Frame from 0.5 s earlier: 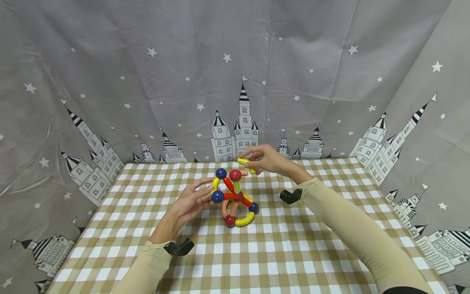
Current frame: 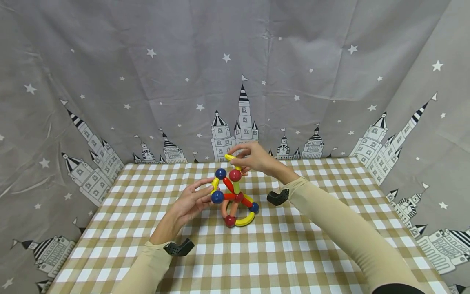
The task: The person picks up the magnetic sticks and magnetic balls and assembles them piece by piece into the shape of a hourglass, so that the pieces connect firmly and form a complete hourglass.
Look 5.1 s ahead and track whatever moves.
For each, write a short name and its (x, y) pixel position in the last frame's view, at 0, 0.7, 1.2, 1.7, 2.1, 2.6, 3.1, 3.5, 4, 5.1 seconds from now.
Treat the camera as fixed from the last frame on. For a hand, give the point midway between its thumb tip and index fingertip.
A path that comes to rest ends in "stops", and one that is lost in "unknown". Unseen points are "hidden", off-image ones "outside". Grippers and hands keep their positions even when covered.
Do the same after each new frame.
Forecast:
yellow curved magnetic stick: (234, 160) (239, 165) (236, 168) stops
right hand: (220, 159) (225, 163) (226, 165) (227, 166) (230, 164) (238, 165) (235, 166) (231, 169) (228, 174) (254, 172)

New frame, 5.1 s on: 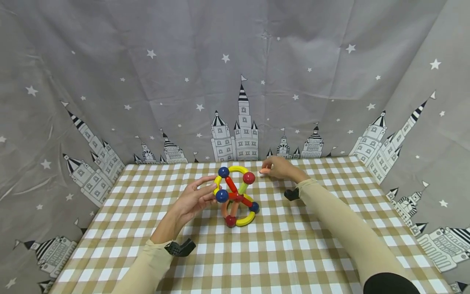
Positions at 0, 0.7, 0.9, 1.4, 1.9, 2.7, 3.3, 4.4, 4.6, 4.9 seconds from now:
peach curved magnetic stick: (264, 171) (277, 173) (279, 172) (276, 177) (266, 183) (261, 188) (249, 193) stops
right hand: (254, 172) (267, 175) (269, 174) (264, 177) (255, 183) (251, 186) (241, 190) (235, 190) stops

